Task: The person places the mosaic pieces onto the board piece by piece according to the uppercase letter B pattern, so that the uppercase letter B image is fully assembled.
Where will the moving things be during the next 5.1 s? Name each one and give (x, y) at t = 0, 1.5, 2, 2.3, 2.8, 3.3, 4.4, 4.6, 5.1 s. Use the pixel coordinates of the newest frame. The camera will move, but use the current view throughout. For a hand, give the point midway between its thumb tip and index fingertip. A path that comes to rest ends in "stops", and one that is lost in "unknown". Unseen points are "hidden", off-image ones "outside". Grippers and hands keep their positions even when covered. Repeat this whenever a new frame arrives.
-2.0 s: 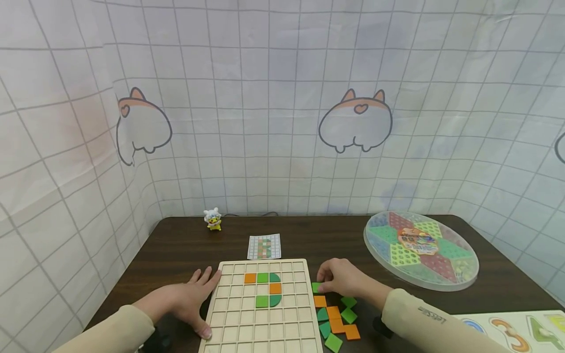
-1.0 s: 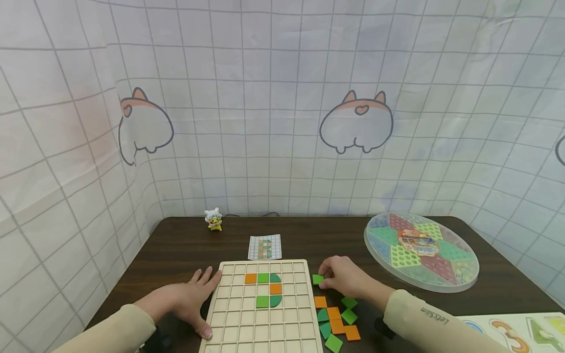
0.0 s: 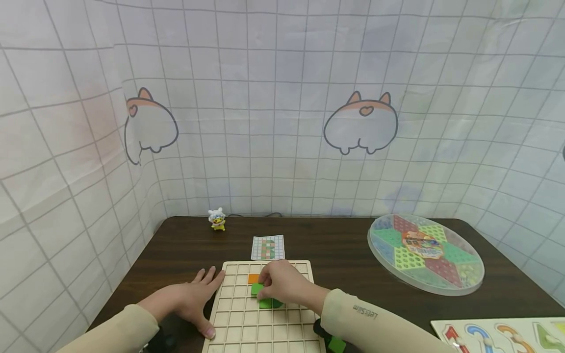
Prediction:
orange square tile: (324, 303) (324, 303) (324, 303) (324, 303) (324, 303) (324, 303) (322, 293) (322, 292) (322, 282)
right hand: (259, 289) (254, 287) (254, 287) (254, 287) (277, 277) (321, 278) (321, 290) (321, 290) (320, 281)

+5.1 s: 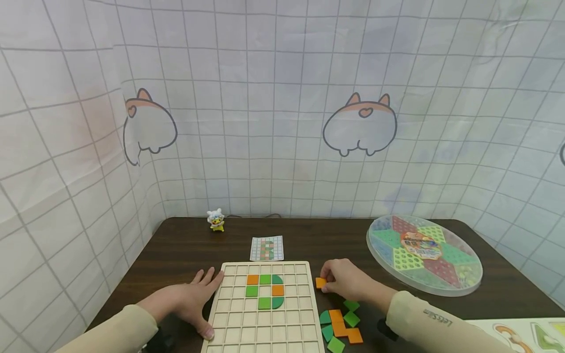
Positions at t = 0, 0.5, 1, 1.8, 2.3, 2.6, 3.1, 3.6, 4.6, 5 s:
orange square tile: (321, 282) (288, 288) (257, 301) (250, 304) stops
right hand: (319, 282) (288, 287) (259, 299) (253, 303) (253, 303) (253, 303) (257, 298) (301, 280) (348, 298) (342, 294)

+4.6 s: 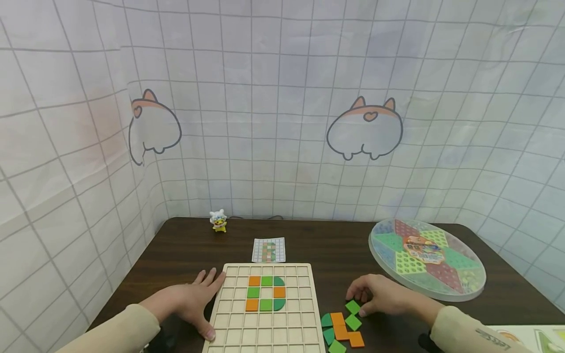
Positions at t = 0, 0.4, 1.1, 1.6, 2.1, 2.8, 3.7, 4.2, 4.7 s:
green square tile: (353, 307) (348, 298) (279, 311) (257, 320) (250, 320) stops
right hand: (350, 301) (344, 296) (279, 308) (259, 317) (254, 318) (252, 316) (302, 298) (333, 311) (333, 307)

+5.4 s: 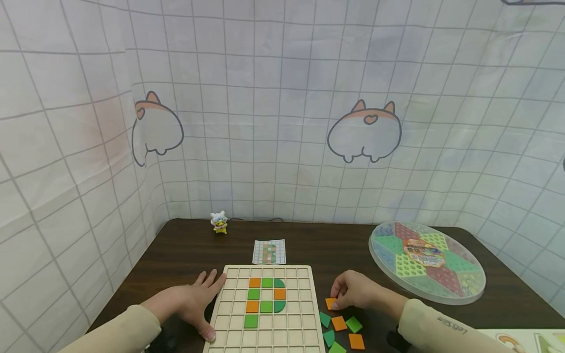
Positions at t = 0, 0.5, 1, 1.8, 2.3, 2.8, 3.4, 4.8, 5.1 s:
orange square tile: (332, 304) (331, 299) (316, 292) (267, 321) stops
right hand: (331, 299) (331, 298) (315, 292) (269, 319) (267, 320) (265, 317) (265, 317) (321, 315) (321, 315)

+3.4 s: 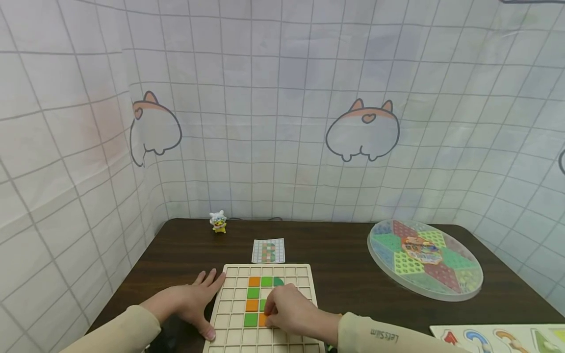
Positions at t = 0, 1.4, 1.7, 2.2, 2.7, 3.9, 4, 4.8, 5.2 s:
dark green quarter-circle tile: hidden (323, 316) (324, 316) (324, 317) (303, 304) (279, 320) stops
right hand: (265, 315) (320, 313) (321, 313) (321, 314) (299, 298) (276, 312) (276, 313) (277, 316) (282, 309)

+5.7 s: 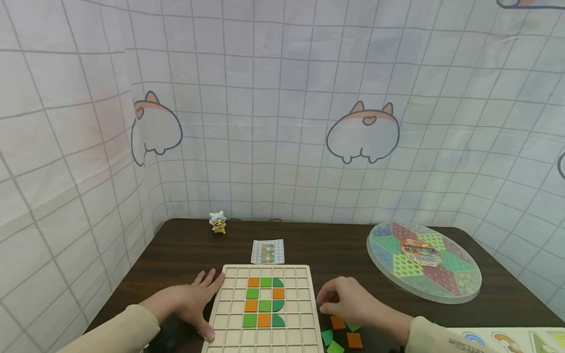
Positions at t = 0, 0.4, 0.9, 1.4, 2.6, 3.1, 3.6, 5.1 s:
orange square tile: (338, 323) (338, 322) (337, 322) (336, 320) (255, 335) (248, 336) stops
right hand: (317, 304) (335, 311) (333, 314) (333, 315) (256, 330) (250, 334) (249, 337) (330, 316)

